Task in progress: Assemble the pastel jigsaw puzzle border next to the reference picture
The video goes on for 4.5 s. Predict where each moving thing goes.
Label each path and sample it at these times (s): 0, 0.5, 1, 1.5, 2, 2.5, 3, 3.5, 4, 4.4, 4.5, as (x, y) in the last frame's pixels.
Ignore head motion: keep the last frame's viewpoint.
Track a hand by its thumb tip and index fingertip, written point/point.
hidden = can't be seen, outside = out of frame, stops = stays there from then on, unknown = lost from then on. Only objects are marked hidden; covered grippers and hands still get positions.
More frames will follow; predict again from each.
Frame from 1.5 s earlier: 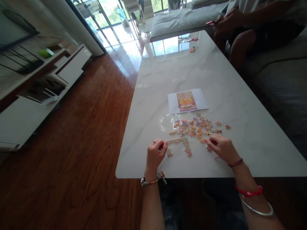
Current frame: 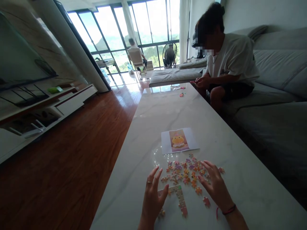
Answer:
left hand: (164, 185)/(162, 170) (164, 185)/(162, 170) (164, 185)/(163, 172) (172, 193)/(172, 196) (176, 195)/(183, 191) (172, 193)/(177, 188) (170, 193)/(175, 188) (170, 192)/(174, 187) (171, 192)/(175, 189) (176, 195)/(181, 192) (176, 195)/(181, 192)
right hand: (201, 177)/(201, 163) (201, 179)/(201, 165) (201, 178)/(200, 165) (195, 197)/(196, 196) (189, 201)/(189, 201) (187, 204)/(189, 201) stops

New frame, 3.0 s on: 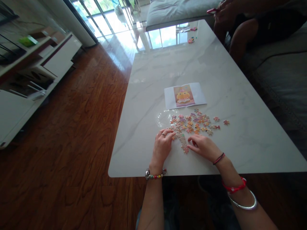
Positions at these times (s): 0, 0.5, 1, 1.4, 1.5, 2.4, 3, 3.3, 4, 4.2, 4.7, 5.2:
left hand: (172, 138)/(177, 135) (172, 138)/(176, 134) (173, 138)/(177, 135) (178, 140)/(182, 137) (177, 140)/(182, 137) (174, 139)/(178, 137) (167, 137)/(170, 134) (172, 137)/(175, 134) (171, 135)/(174, 132) (166, 134)/(169, 131) (161, 133)/(164, 130) (160, 129)/(163, 126)
right hand: (189, 146)/(190, 145) (189, 146)/(191, 145) (189, 146)/(191, 145) (189, 146)/(190, 145) (189, 146)/(190, 145) (189, 145)/(191, 145) (206, 131)/(205, 129) (217, 128)/(216, 125) (220, 130)/(217, 125) (220, 129)/(217, 128) (218, 127)/(216, 123) (217, 127)/(213, 124)

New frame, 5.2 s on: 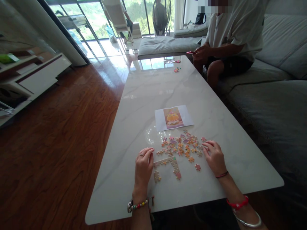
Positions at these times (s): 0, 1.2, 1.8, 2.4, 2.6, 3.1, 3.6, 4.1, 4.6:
left hand: (152, 154)/(155, 150) (145, 155)/(147, 151) (145, 155)/(148, 151) (146, 155)/(149, 151) (147, 155)/(150, 151) (149, 154)/(152, 150) (152, 153)/(155, 150) (160, 154)/(163, 151) (172, 159)/(175, 160)
right hand: (205, 148)/(202, 145) (193, 142)/(190, 141) (192, 138)/(191, 137) (191, 138)/(190, 138) (191, 138)/(189, 138) (189, 143)/(186, 143) (191, 145)/(189, 145) (184, 151)/(182, 151) (177, 164)/(178, 161)

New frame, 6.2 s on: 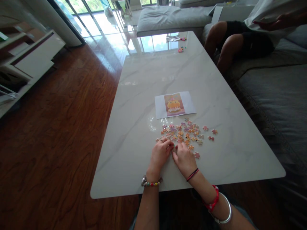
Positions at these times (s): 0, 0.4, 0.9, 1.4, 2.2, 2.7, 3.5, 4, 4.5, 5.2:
left hand: (172, 146)/(174, 147) (172, 147)/(174, 147) (172, 146)/(174, 148) (172, 147)/(174, 148) (172, 147)/(174, 147) (173, 146)/(173, 147) (180, 149)/(180, 146) (169, 148)/(171, 149) (172, 156)/(172, 155) (176, 162)/(175, 156)
right hand: (175, 152)/(176, 150) (175, 153)/(176, 150) (174, 152)/(177, 148) (174, 151)/(178, 149) (175, 148)/(176, 149) (176, 148)/(176, 146) (177, 147)/(179, 145) (175, 150)/(176, 152) (181, 157)/(177, 157) (181, 160)/(177, 156)

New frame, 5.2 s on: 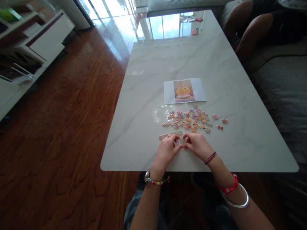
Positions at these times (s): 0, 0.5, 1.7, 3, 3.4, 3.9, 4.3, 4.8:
pale puzzle edge piece: (182, 141) (165, 142) (160, 144) stops
left hand: (182, 145)/(180, 140) (167, 145)/(166, 140) (159, 150)/(159, 147) (161, 147)/(159, 145) (155, 142)/(160, 140) (158, 141)/(161, 142) stops
right hand: (186, 144)/(183, 141) (165, 144)/(165, 143) (164, 144)/(159, 143) (160, 141)/(163, 140) (162, 142)/(161, 143) (162, 142)/(159, 144) (163, 143)/(162, 144) (164, 145)/(159, 142)

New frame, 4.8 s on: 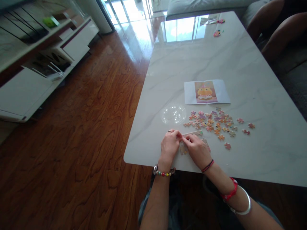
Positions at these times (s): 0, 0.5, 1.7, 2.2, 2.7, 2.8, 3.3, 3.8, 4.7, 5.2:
left hand: (180, 137)/(181, 138) (180, 138)/(183, 137) (180, 139)/(183, 138) (182, 142)/(183, 138) (180, 141)/(183, 138) (181, 140)/(184, 138) (181, 141)/(184, 138) (180, 142)/(183, 138) (198, 136)/(202, 130) (196, 135)/(200, 131)
right hand: (185, 143)/(181, 140) (184, 153)/(184, 150) (184, 151)/(185, 147) (186, 150)/(184, 146) (187, 149)/(185, 147) (188, 148)/(185, 147) (187, 152)/(183, 149) (192, 149)/(187, 146) (236, 128)/(234, 123) (234, 129)/(232, 129)

